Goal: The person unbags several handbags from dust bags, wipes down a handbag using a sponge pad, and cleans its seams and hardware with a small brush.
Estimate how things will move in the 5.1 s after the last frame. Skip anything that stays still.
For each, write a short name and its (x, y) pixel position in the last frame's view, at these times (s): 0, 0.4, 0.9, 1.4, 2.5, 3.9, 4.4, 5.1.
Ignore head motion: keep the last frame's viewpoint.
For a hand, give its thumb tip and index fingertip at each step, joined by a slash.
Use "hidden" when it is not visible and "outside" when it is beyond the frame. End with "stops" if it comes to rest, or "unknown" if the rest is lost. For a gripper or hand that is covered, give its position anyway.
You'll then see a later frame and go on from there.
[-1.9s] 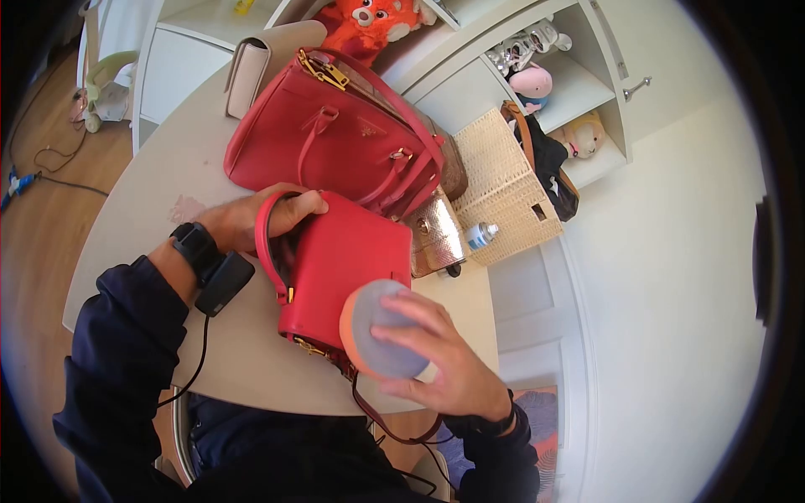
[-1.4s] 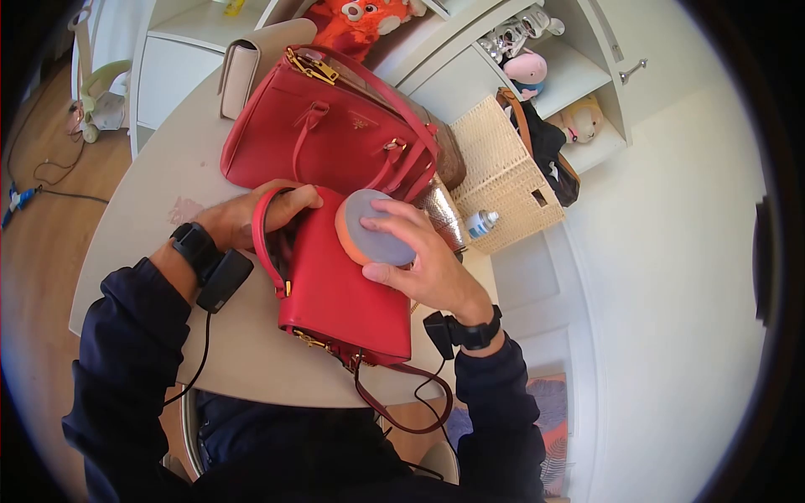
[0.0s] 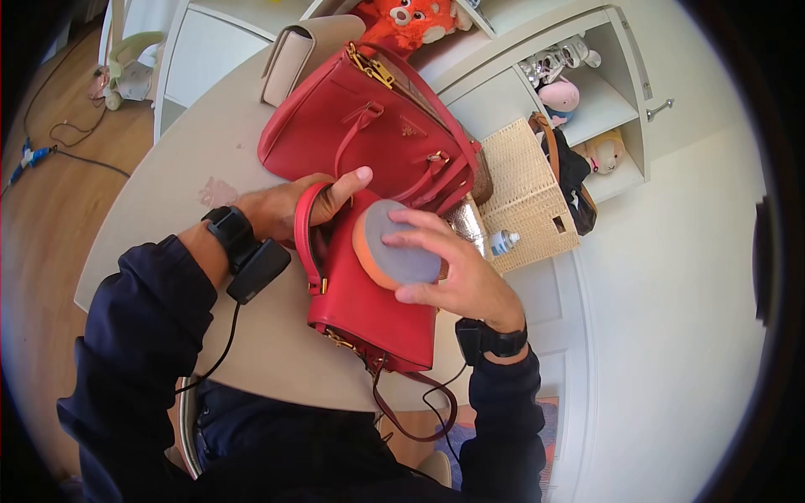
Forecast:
small red top-handle handbag: (371, 292) (370, 269) (369, 284) (369, 249) (358, 231) (365, 279) (373, 274) (375, 278)
round orange and grey sponge pad: (398, 245) (382, 284) (398, 227) (372, 306) (367, 284) (424, 269) (434, 346) (434, 357)
left hand: (366, 175)/(350, 228) (368, 165)/(355, 226) (361, 160)/(354, 219) (363, 156)/(350, 219) (364, 164)/(345, 222) (363, 161)/(352, 222) (363, 164)/(357, 215) (368, 169)/(367, 213)
right hand: (399, 303)/(386, 248) (388, 348)/(373, 289) (393, 277)/(391, 220) (382, 373)/(360, 310) (363, 330)/(358, 286) (421, 305)/(424, 266) (432, 394)/(432, 350) (418, 406)/(434, 358)

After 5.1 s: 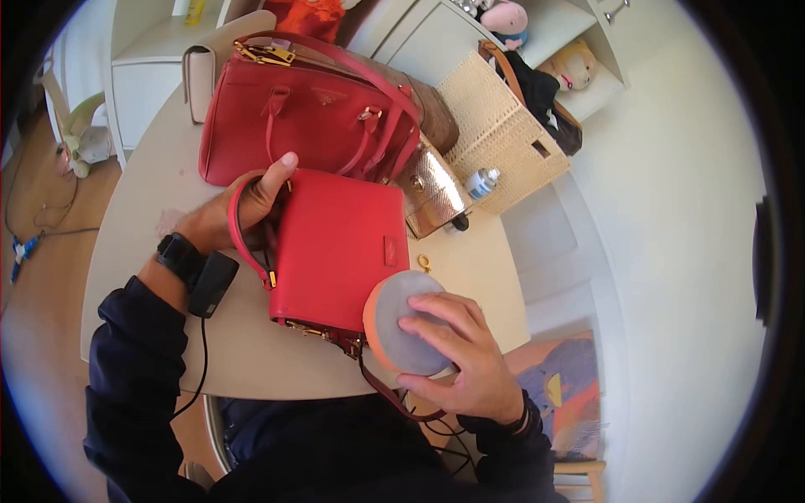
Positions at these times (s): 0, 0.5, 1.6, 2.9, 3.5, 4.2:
small red top-handle handbag: (337, 254) (348, 246) (351, 263) (354, 285) (366, 266) (355, 196)
round orange and grey sponge pad: (409, 323) (428, 309) (423, 314) (415, 219) (495, 238) (454, 209)
left hand: (292, 149)/(315, 192) (320, 157)/(323, 173) (343, 196)/(351, 156) (343, 190)/(350, 175) (338, 189)/(342, 173) (319, 159)/(313, 145)
right hand: (407, 379)/(406, 325) (424, 332)/(442, 301) (425, 337)/(429, 300) (449, 250)/(413, 225) (512, 267)/(490, 236) (463, 241)/(456, 201)

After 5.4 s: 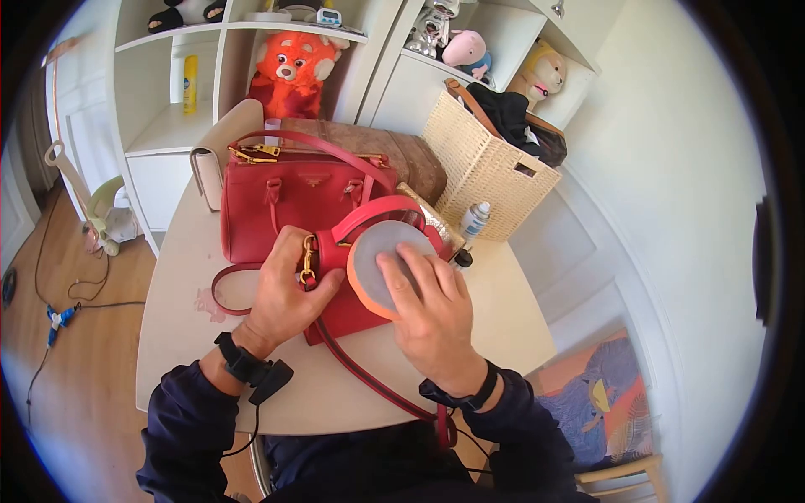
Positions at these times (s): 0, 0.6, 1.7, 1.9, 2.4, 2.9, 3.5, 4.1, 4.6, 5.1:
small red top-handle handbag: (350, 279) (366, 266) (375, 279) (373, 277) (372, 274) (373, 278) (376, 274) (370, 270) stops
round orange and grey sponge pad: (391, 269) (382, 297) (348, 326) (346, 331) (395, 324) (392, 334) (405, 321) (426, 281) (400, 313) (384, 333)
left hand: (336, 276)/(322, 247) (322, 270)/(316, 252) (327, 270)/(307, 272) (328, 271)/(310, 269) (330, 267)/(312, 263) (329, 267)/(312, 263) (332, 270)/(305, 268) (325, 257)/(302, 262) (320, 248)/(297, 255) (322, 256)/(301, 252)
right hand: (403, 295)/(388, 257) (395, 323)/(377, 289) (359, 348)/(340, 322) (353, 359)/(339, 328) (413, 352)/(389, 323) (415, 357)/(386, 332) (429, 341)/(407, 314) (434, 307)/(433, 273) (421, 337)/(408, 304) (412, 355)/(391, 323)

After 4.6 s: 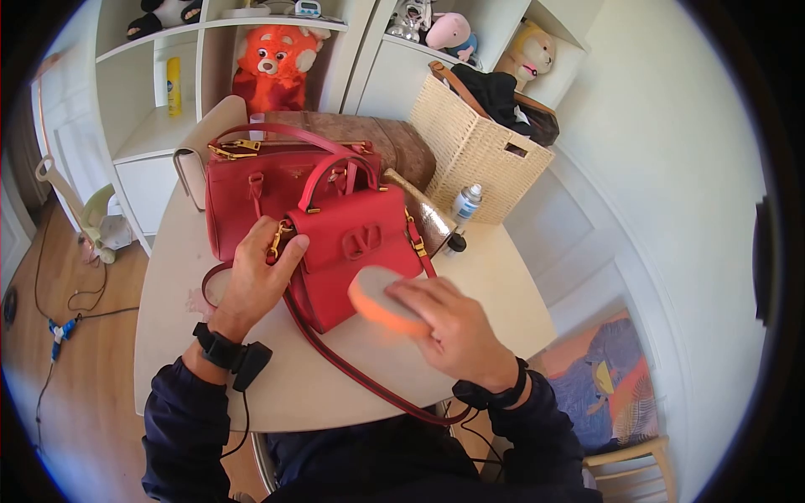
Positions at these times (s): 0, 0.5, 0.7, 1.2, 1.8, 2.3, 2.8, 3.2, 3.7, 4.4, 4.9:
small red top-handle handbag: (355, 255) (355, 254) (352, 257) (352, 255) (353, 256) (352, 256) (352, 257) (353, 259) (381, 296) (386, 298) (392, 296)
round orange and grey sponge pad: (389, 302) (373, 323) (390, 291) (385, 291) (389, 292) (411, 266) (387, 294) (414, 314) (492, 300) (429, 363) (473, 299)
left hand: (305, 239)/(282, 248) (307, 247)/(287, 244) (312, 252)/(292, 243) (314, 259)/(293, 241) (315, 264)/(296, 233) (317, 268)/(292, 239) (320, 275)/(298, 227) (320, 268)/(299, 229) (348, 292)/(332, 269) (353, 297)/(336, 283) (360, 310)/(349, 275)
right hand: (412, 325)/(396, 292) (403, 345)/(379, 312) (407, 314)/(393, 282) (404, 319)/(391, 284) (408, 321)/(399, 286) (419, 292)/(416, 260) (403, 326)/(395, 290) (424, 341)/(424, 314) (491, 321)/(498, 297) (432, 400)/(439, 357) (467, 318)/(481, 293)

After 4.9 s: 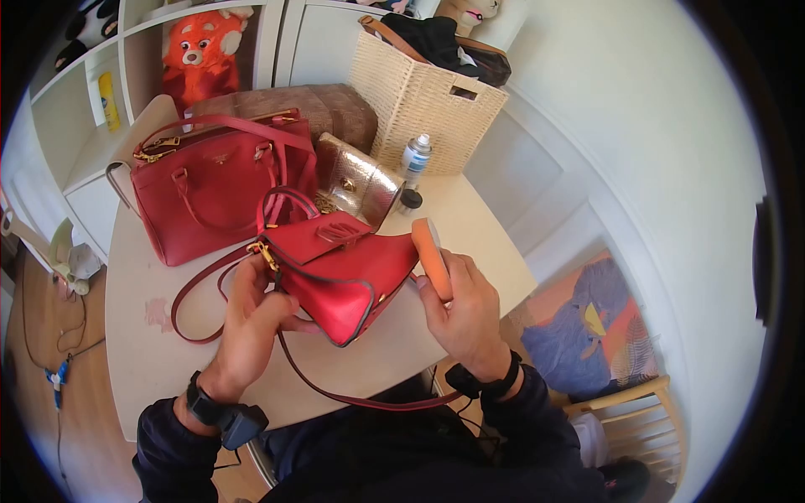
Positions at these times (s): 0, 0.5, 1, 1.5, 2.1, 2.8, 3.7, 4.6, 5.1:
small red top-handle handbag: (337, 270) (346, 266) (338, 270) (371, 247) (399, 216) (394, 209) (363, 207) (369, 206) (357, 201)
round orange and grey sponge pad: (431, 259) (439, 255) (457, 283) (449, 241) (516, 232) (507, 220) (446, 189) (460, 238) (416, 253)
left hand: (301, 292)/(290, 255) (294, 292)/(264, 234) (299, 298)/(288, 253) (330, 292)/(301, 248) (372, 252)/(354, 214) (369, 207)/(339, 184) (341, 190)/(322, 161) (342, 190)/(322, 157) (318, 211)/(320, 152)
right hand: (428, 281)/(439, 251) (430, 277)/(442, 252) (457, 329)/(465, 285) (444, 256)/(450, 245) (526, 250)/(510, 240) (520, 233)/(502, 222) (440, 225)/(460, 176) (463, 277)/(467, 235) (418, 291)/(408, 260)

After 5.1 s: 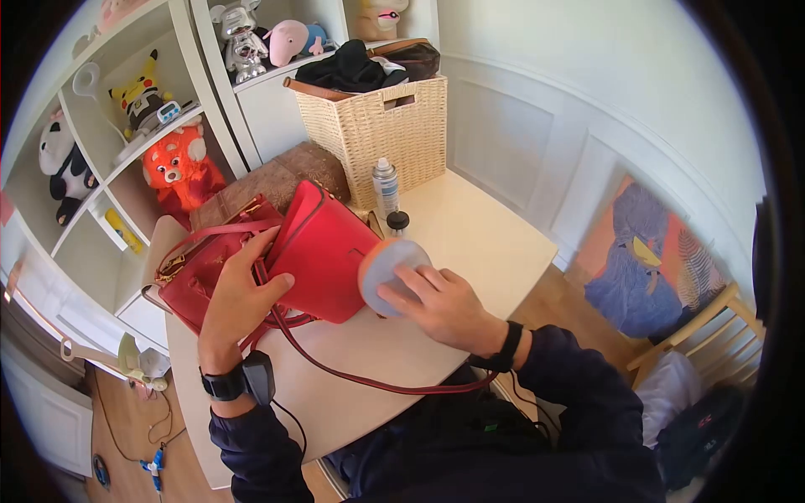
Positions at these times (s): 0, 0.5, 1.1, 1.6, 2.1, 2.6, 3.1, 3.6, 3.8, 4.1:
small red top-handle handbag: (321, 255) (301, 260) (319, 258) (318, 257) (316, 274) (317, 262) (324, 275) (302, 304) stops
round orange and grey sponge pad: (394, 277) (362, 248) (399, 300) (372, 238) (380, 268) (343, 289) (383, 298) (350, 324) (365, 372) (388, 377)
left hand: (290, 278)/(277, 229) (272, 301)/(271, 238) (256, 298)/(262, 243) (268, 296)/(265, 255) (272, 301)/(265, 269) (297, 297)/(290, 265) (289, 289)/(288, 266) (266, 278)/(264, 258) (255, 266)/(250, 253) (248, 258)/(245, 250)
right hand: (411, 308)/(386, 287) (393, 282)/(357, 263) (426, 321)/(400, 314) (404, 273)/(378, 236) (392, 298)/(387, 262) (355, 336)/(348, 285) (402, 339)/(389, 295) (385, 357)/(355, 326) (402, 394)/(370, 378) (427, 393)/(393, 383)

